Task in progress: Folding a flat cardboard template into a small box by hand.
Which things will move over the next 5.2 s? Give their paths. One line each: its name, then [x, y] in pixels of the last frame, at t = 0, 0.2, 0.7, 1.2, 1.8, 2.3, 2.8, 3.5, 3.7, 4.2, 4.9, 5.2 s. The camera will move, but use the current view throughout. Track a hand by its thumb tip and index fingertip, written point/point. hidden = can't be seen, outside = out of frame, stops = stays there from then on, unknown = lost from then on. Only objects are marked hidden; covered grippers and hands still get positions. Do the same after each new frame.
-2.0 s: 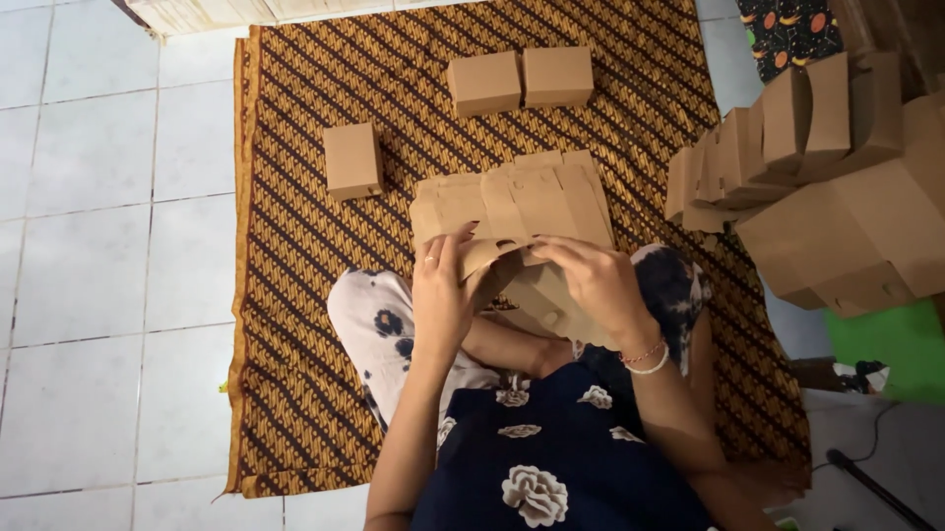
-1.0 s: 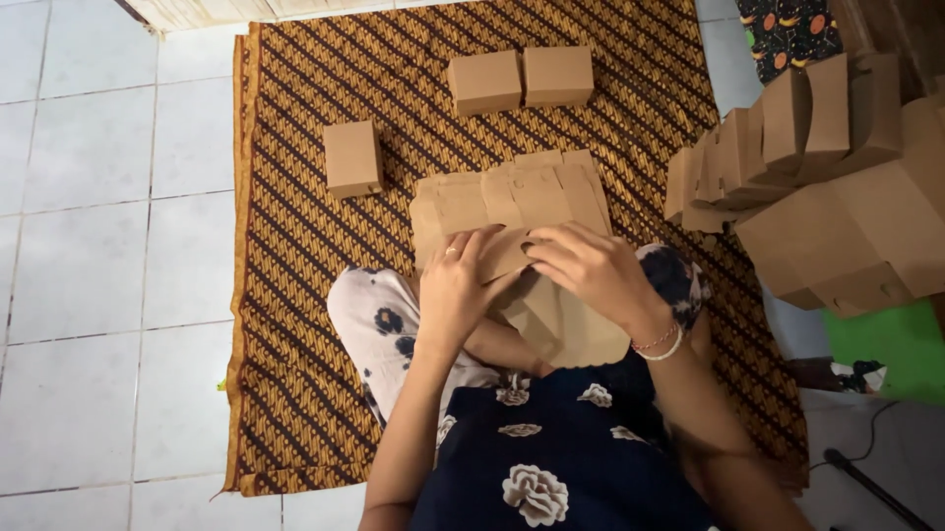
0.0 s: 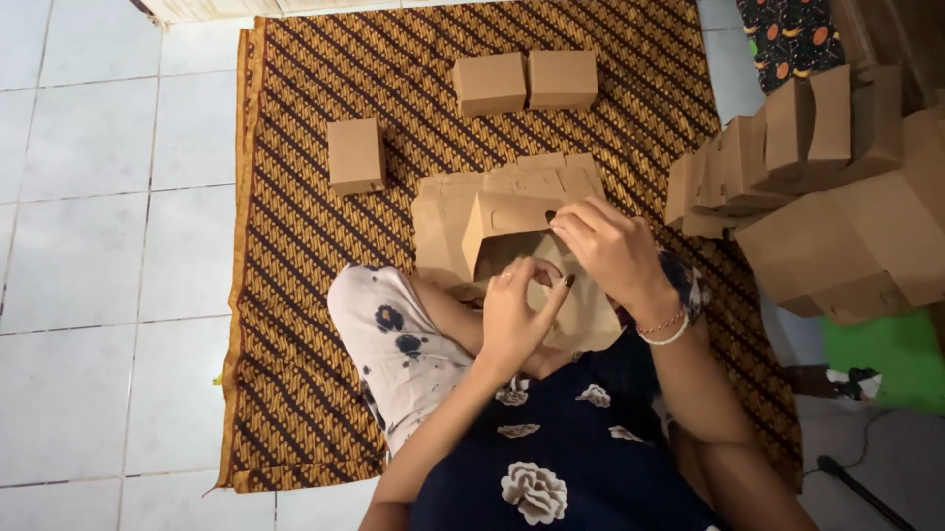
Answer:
brown cardboard clamshell box: [534, 254] [531, 253] [517, 243] [523, 243] [525, 243] [526, 246] [525, 246] [521, 241] [512, 238] [493, 227] [479, 230] [492, 235]
left hand: [573, 284]/[553, 280] [563, 267]/[550, 265] [529, 252]/[535, 248] [532, 252]/[541, 247] [531, 251]/[540, 243] [539, 250]/[542, 243] [540, 248]/[540, 237] [529, 245]/[530, 242] [520, 240]/[518, 234] [497, 230]/[499, 225] [476, 236]/[484, 229] [485, 242]/[490, 239]
right hand: [549, 222]/[559, 226] [544, 225]/[556, 228] [552, 225]/[562, 229] [550, 231]/[557, 235] [550, 230]/[557, 234] [549, 232]/[552, 233] [552, 230]/[558, 230] [551, 238]/[551, 238] [549, 243]/[546, 237] [537, 253]/[533, 212] [546, 259]/[555, 256] [560, 260]/[566, 262]

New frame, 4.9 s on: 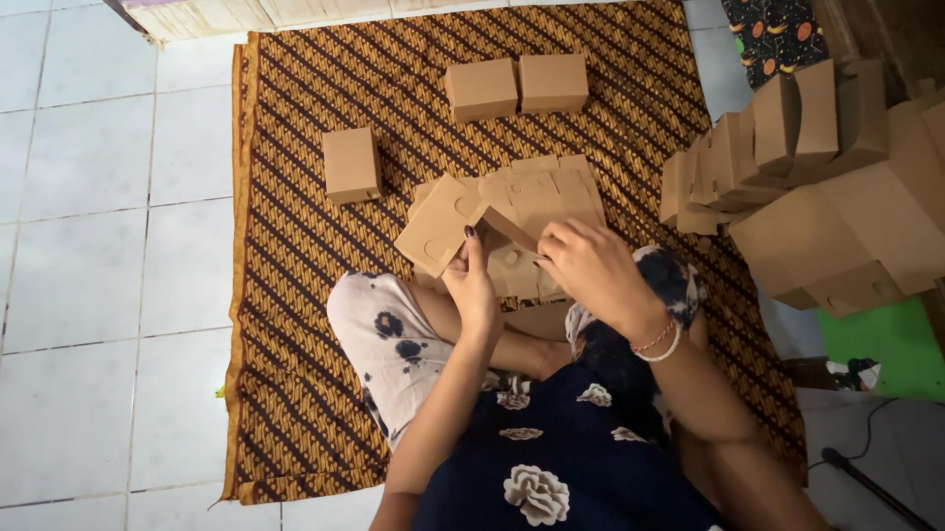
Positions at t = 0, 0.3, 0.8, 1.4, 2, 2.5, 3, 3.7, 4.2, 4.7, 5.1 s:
brown cardboard clamshell box: [472, 232] [486, 237] [514, 263] [525, 261] [510, 258] [503, 254] [503, 254] [498, 250] stops
left hand: [469, 238]/[478, 231] [480, 244]/[485, 240] [528, 260]/[529, 251] [561, 275]/[566, 269] [549, 245]/[556, 240] [538, 239]/[544, 232] [538, 241]/[541, 233] [543, 238]/[539, 227] [538, 236]/[535, 223] [529, 235]/[534, 224] [530, 234]/[535, 229]
right hand: [540, 259]/[549, 255] [553, 259]/[560, 261] [554, 236]/[581, 241] [566, 230]/[585, 238] [555, 216]/[572, 211] [555, 221]/[571, 210] [555, 223]/[563, 202] [555, 219]/[553, 215] [550, 212]/[549, 205] [564, 215]/[561, 223] [575, 222]/[559, 228]

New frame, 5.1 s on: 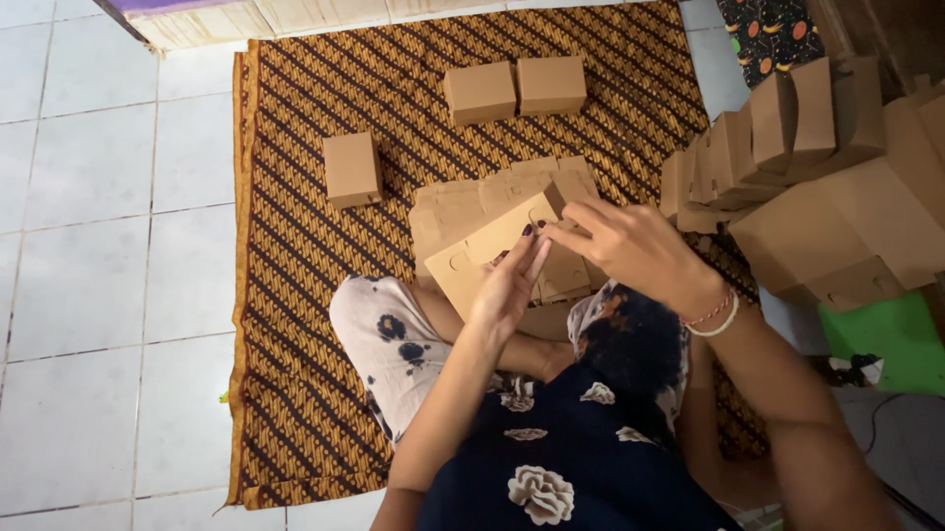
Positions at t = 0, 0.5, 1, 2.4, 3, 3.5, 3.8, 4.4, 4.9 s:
brown cardboard clamshell box: [495, 251] [506, 246] [559, 259] [570, 227] [551, 245] [537, 254] [520, 262] [508, 258] [501, 253]
left hand: [530, 235]/[535, 230] [517, 241]/[521, 233] [503, 239]/[504, 230] [492, 284]/[483, 235] [464, 264]/[466, 231] [471, 255]/[467, 223] [458, 243]/[458, 222] [446, 229]/[468, 232] [421, 254]/[460, 243]
right hand: [574, 223]/[558, 229] [602, 224]/[623, 158] [624, 215]/[629, 173] [661, 206]/[669, 176] [646, 228]/[638, 204] [617, 246]/[607, 216] [589, 259]/[573, 232] [594, 272]/[552, 229] [540, 308]/[531, 255]

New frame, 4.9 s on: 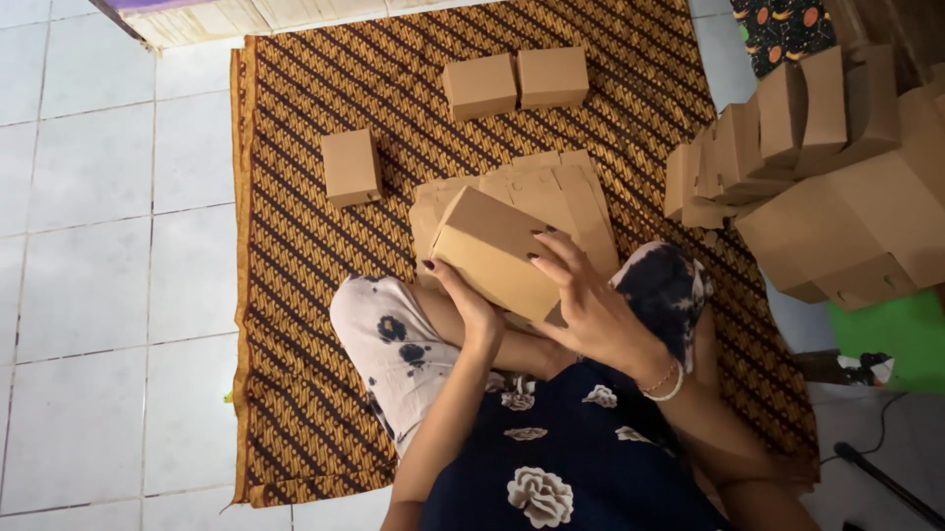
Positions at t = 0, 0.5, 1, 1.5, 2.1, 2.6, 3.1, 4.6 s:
brown cardboard clamshell box: [499, 254] [517, 244] [513, 236] [545, 164] [575, 109] [571, 104] [574, 114] [574, 114]
brown cardboard box template: [529, 192] [529, 192] [529, 192] [529, 192] [529, 192] [529, 192] [529, 192] [528, 220]
left hand: [419, 257]/[459, 244] [428, 254]/[426, 221] [472, 265]/[449, 219] [515, 293]/[496, 253] [550, 363]/[534, 348] [554, 378]/[538, 368] [551, 376]/[536, 369] [540, 331]/[528, 323]
right hand: [539, 310]/[527, 258] [560, 278]/[547, 261] [553, 294]/[585, 236] [602, 241]/[610, 239] [603, 178]/[610, 171] [600, 172]/[607, 165] [597, 176]/[613, 167] [588, 237]/[589, 226]

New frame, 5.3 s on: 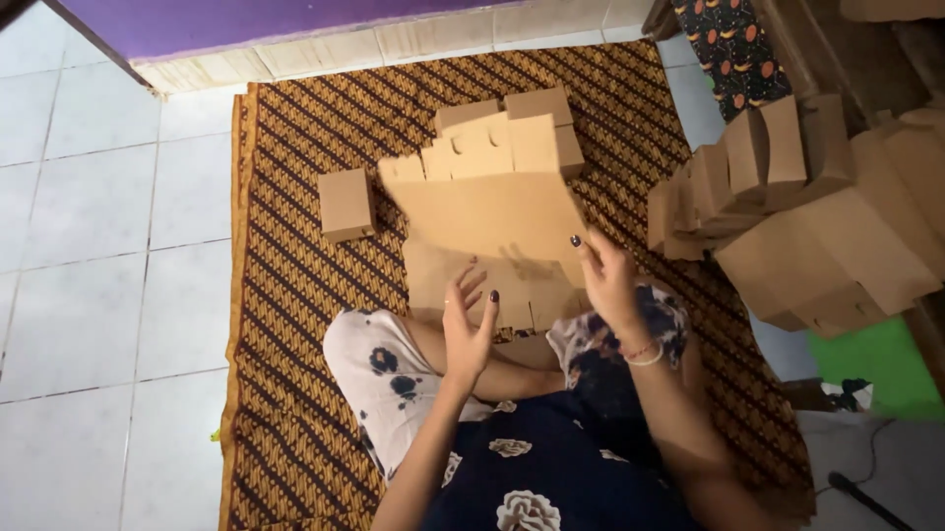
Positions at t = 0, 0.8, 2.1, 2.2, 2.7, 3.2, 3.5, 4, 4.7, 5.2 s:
brown cardboard box template: [487, 204] [464, 286] [492, 242] [492, 242] [499, 237] [488, 229] stops
left hand: [496, 295]/[472, 265] [442, 280]/[415, 243] [445, 260]/[430, 263] [454, 254]/[438, 264] [465, 256]/[457, 231] [492, 261]/[484, 239] [500, 260]/[493, 239] [505, 261]/[492, 239] [500, 262]/[491, 237] [497, 261]/[482, 236]
right hand: [574, 247]/[576, 232] [520, 303]/[493, 268] [547, 223]/[540, 222] [545, 224]/[539, 223] [547, 218]/[544, 218] [526, 235]/[526, 235] [527, 236]/[527, 235] [530, 238]/[530, 234] [527, 240]/[528, 237] [520, 241]/[522, 236]

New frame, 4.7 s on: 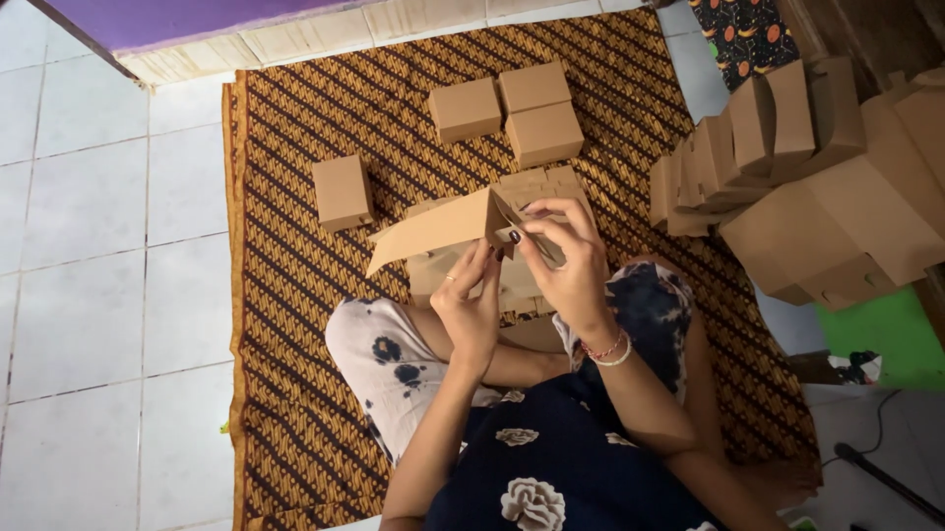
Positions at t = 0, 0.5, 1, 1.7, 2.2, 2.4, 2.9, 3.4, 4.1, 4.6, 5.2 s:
brown cardboard box template: [480, 232] [477, 227] [484, 228] [476, 234] [500, 235] [506, 227] [450, 236] [465, 228] [477, 258] [459, 269] [463, 259]
left hand: [492, 259]/[482, 234] [490, 259]/[474, 234] [506, 264]/[492, 236] [495, 255]/[497, 233] [417, 237]/[427, 228] [442, 245]/[439, 227] [513, 274]/[493, 245] [517, 286]/[494, 263] [527, 254]/[533, 241] [510, 245]/[512, 240] [514, 240]/[521, 242]
right hand: [518, 237]/[519, 233] [511, 238]/[513, 233] [521, 234]/[522, 233] [529, 227]/[529, 230] [588, 201]/[585, 200] [599, 199]/[600, 198] [526, 248]/[515, 218] [484, 255]/[487, 260] [508, 202]/[517, 204] [524, 219]/[532, 217] [524, 225]/[534, 225]

